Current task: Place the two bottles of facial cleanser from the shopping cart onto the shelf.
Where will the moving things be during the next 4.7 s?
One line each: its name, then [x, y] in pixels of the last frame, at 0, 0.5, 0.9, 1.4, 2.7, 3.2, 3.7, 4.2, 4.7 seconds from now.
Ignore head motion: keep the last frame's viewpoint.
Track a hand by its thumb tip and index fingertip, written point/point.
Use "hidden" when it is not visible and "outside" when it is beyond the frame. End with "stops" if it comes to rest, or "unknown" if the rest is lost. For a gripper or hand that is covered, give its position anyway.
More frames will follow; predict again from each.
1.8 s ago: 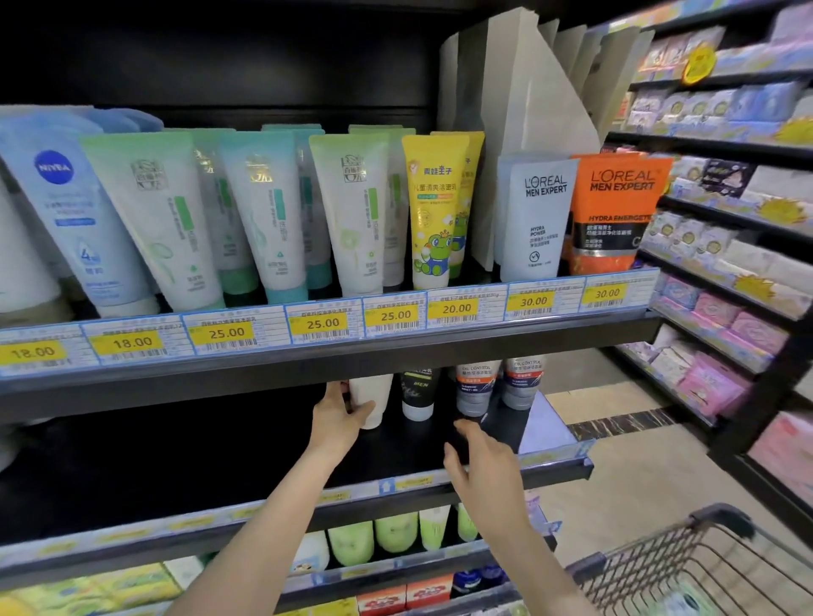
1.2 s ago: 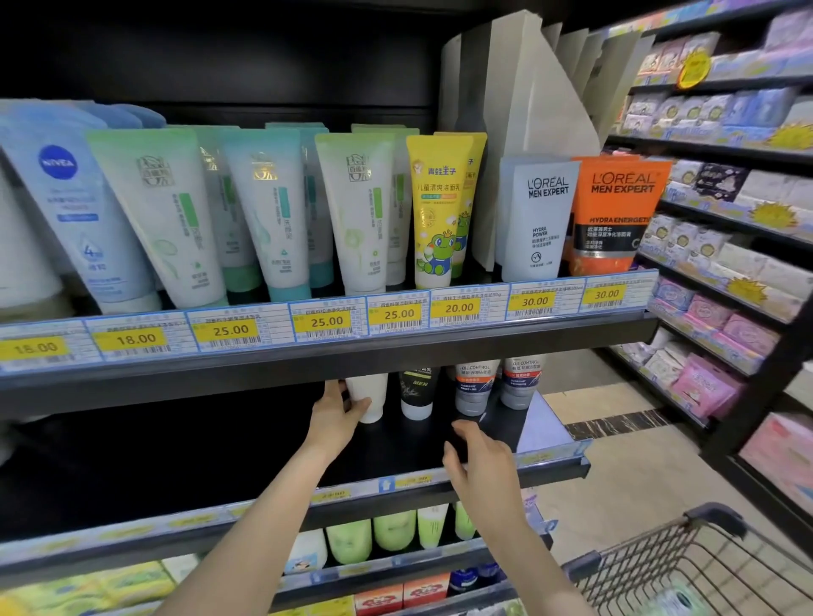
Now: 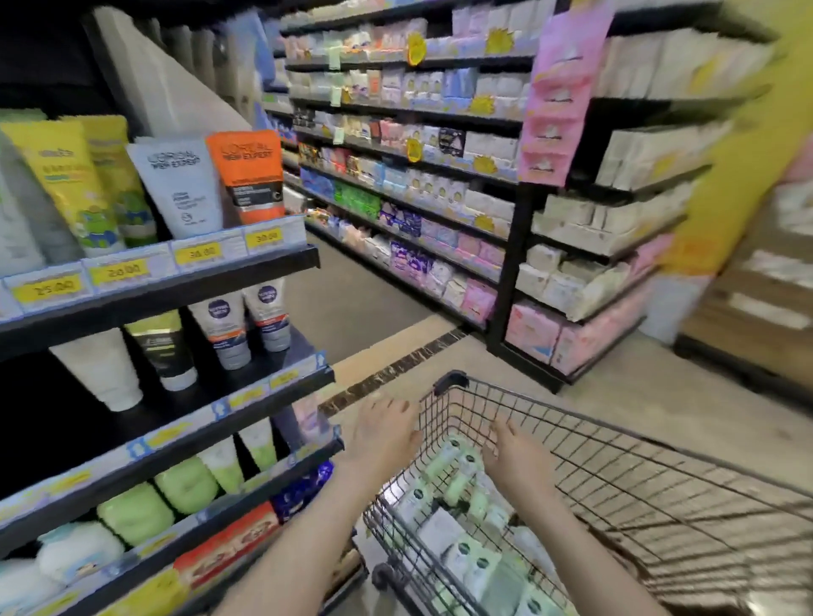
slim light green cleanser tube: [410, 503] [410, 503] [410, 503] [410, 503] [428, 473] [441, 386] [315, 384] [37, 452] outside
white cleanser tube: [438, 533] [438, 533] [438, 533] [438, 533] [459, 500] [493, 411] [390, 400] [157, 453] [29, 437]
left hand: [424, 420]/[421, 400] [516, 480]/[521, 461] [529, 528]/[533, 515] [464, 485]/[468, 476] [430, 485]/[421, 466] [457, 410]/[438, 385] [339, 416]/[304, 396] [68, 474]/[28, 471] outside
right hand: [484, 437]/[488, 414] [591, 541]/[610, 534] [604, 601]/[617, 593] [514, 545]/[524, 539] [445, 496]/[462, 508] [471, 423]/[497, 418] [370, 425]/[391, 405] [146, 474]/[175, 456] [19, 460]/[59, 442]

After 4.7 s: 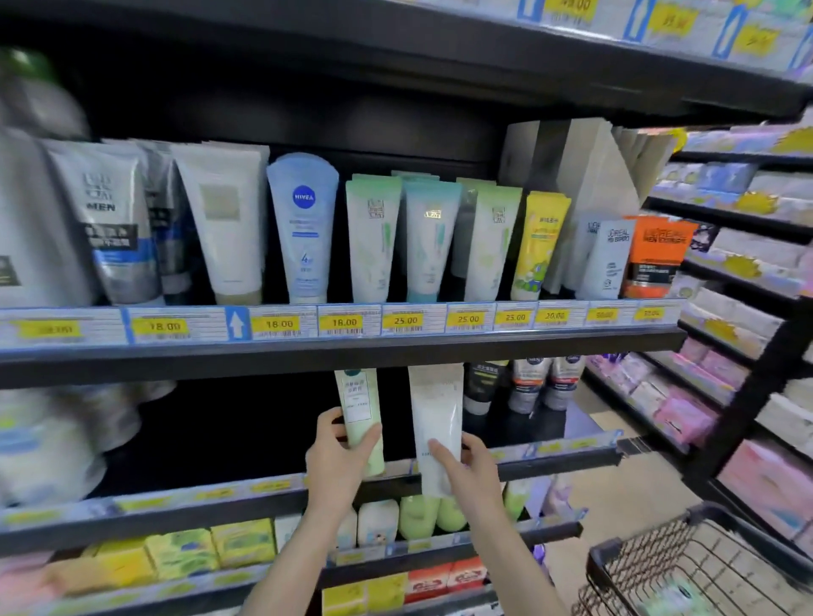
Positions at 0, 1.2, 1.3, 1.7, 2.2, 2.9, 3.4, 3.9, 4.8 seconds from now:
slim light green cleanser tube: [360, 409] [337, 401] [338, 402] [339, 402] [348, 393] [354, 386] stops
white cleanser tube: [437, 422] [395, 389] stops
left hand: [378, 421]/[345, 406] [351, 397]/[318, 385] [353, 399]/[320, 385] [352, 401]/[319, 390] [360, 393]/[332, 385] [368, 389]/[342, 374] [358, 410]/[346, 387] [502, 491]/[501, 460] outside
right hand: [431, 438]/[441, 432] [385, 390]/[404, 380] [387, 390]/[405, 380] [389, 389]/[407, 383] [415, 434]/[427, 414] [418, 436]/[423, 435] [417, 442]/[427, 431] [569, 471]/[574, 448] outside

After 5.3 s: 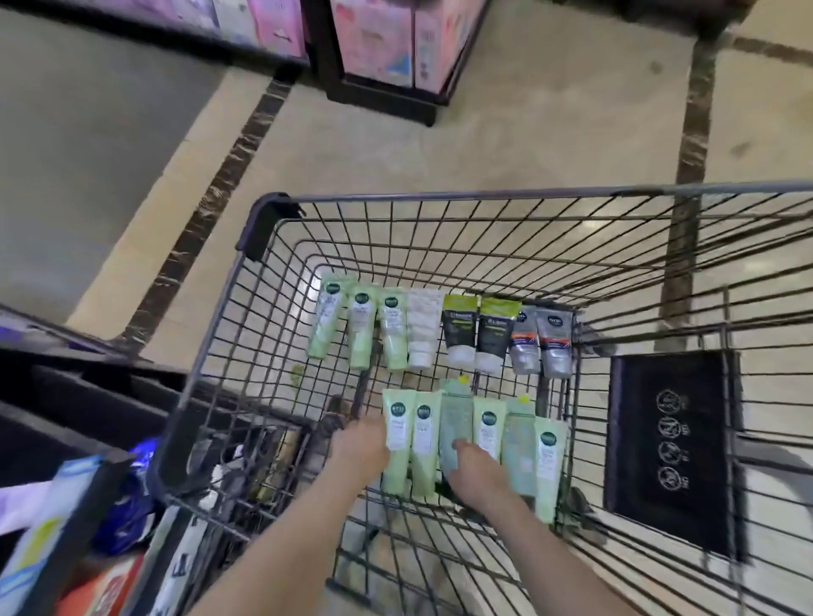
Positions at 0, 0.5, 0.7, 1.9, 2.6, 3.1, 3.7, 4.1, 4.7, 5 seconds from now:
slim light green cleanser tube: [396, 437] [395, 434] [390, 429] [330, 428] hidden hidden hidden hidden hidden hidden
slim light green cleanser tube: [424, 441] [424, 434] [419, 432] [479, 401] hidden hidden hidden hidden hidden hidden
left hand: [380, 441]/[375, 423] [404, 448]/[372, 427] [396, 443]/[374, 427] [385, 453]/[308, 390] unknown
right hand: [454, 464]/[454, 442] [426, 450]/[436, 446] [419, 448]/[434, 436] [440, 476]/[475, 405] unknown

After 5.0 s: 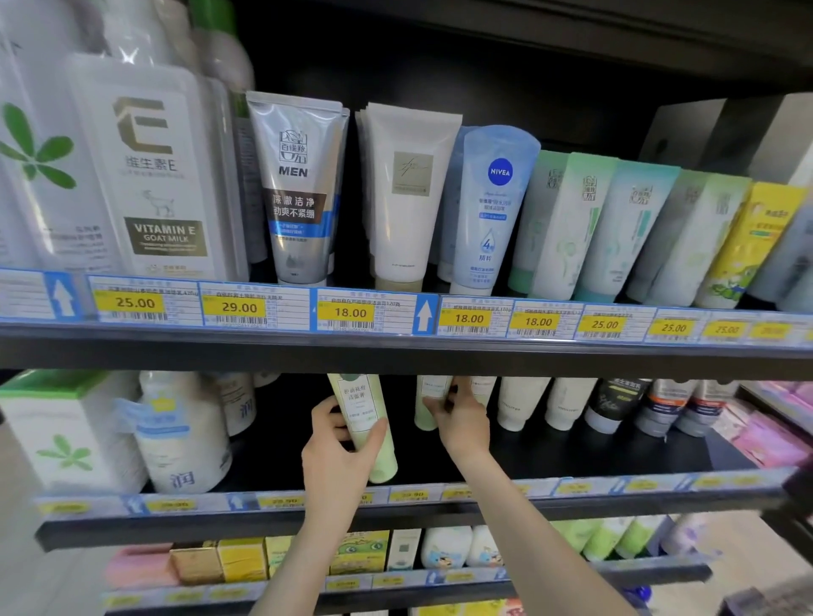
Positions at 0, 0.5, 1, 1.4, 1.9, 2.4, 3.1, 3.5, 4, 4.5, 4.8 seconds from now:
slim light green cleanser tube: [363, 417] [363, 419] [370, 408] [385, 393] stops
left hand: [384, 420]/[343, 395] [384, 422]/[346, 395] [388, 407]/[350, 384] [397, 391]/[364, 363] [404, 387]/[377, 360] [393, 420]/[373, 388] [553, 590]/[564, 546] outside outside outside outside
right hand: [428, 395]/[446, 376] [433, 396]/[447, 380] [455, 461]/[455, 459] [460, 464]/[452, 486] [454, 467]/[451, 491] [453, 473]/[452, 500] [656, 585]/[667, 561] outside outside outside outside

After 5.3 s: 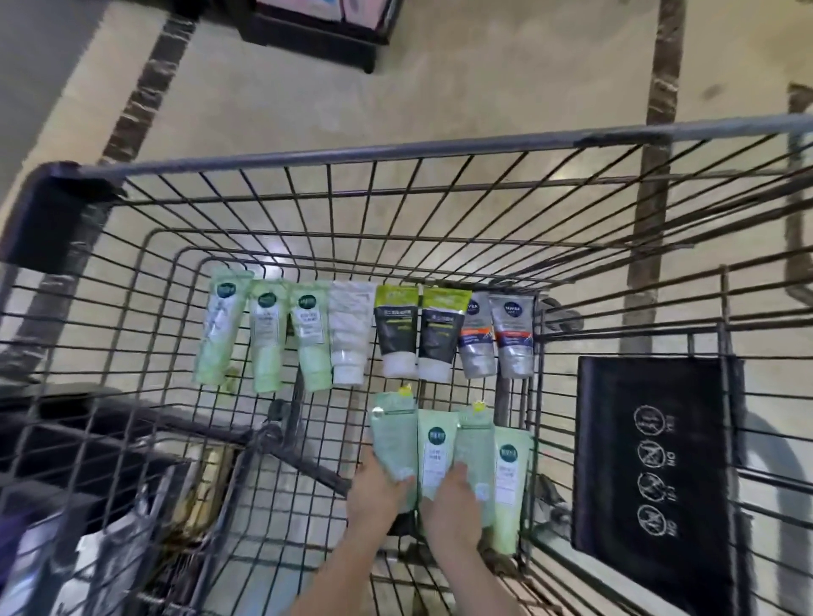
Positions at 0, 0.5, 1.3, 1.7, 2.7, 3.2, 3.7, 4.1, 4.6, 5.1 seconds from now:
slim light green cleanser tube: [436, 460] [437, 439] hidden hidden hidden hidden hidden hidden hidden hidden
left hand: [411, 475]/[375, 457] [400, 468]/[359, 442] unknown
right hand: [433, 494]/[450, 476] [419, 474]/[439, 462] unknown

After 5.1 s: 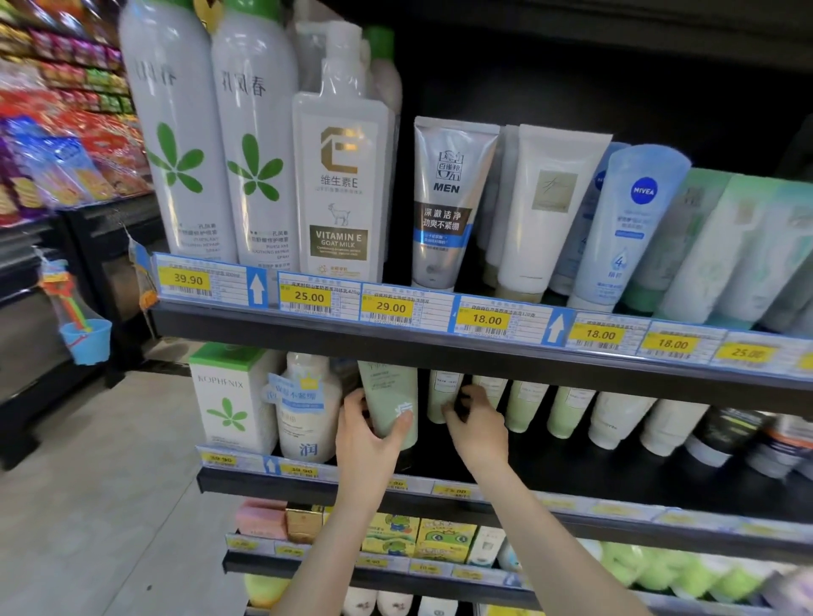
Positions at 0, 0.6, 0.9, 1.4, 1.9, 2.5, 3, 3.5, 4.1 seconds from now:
green tube with black cap: [391, 403] [397, 390] [405, 387] [401, 383] [403, 382] [408, 381] [408, 381] hidden hidden
left hand: [410, 411]/[370, 387] [411, 397]/[373, 378] [412, 388]/[380, 363] [408, 385]/[376, 355] [408, 383]/[378, 354] [431, 439]/[422, 417] [719, 592]/[695, 541] outside outside
right hand: [448, 400]/[464, 385] [484, 456]/[475, 473] [474, 467]/[473, 473] [478, 466]/[475, 472] [483, 456]/[471, 477] [503, 507]/[518, 484] outside outside outside

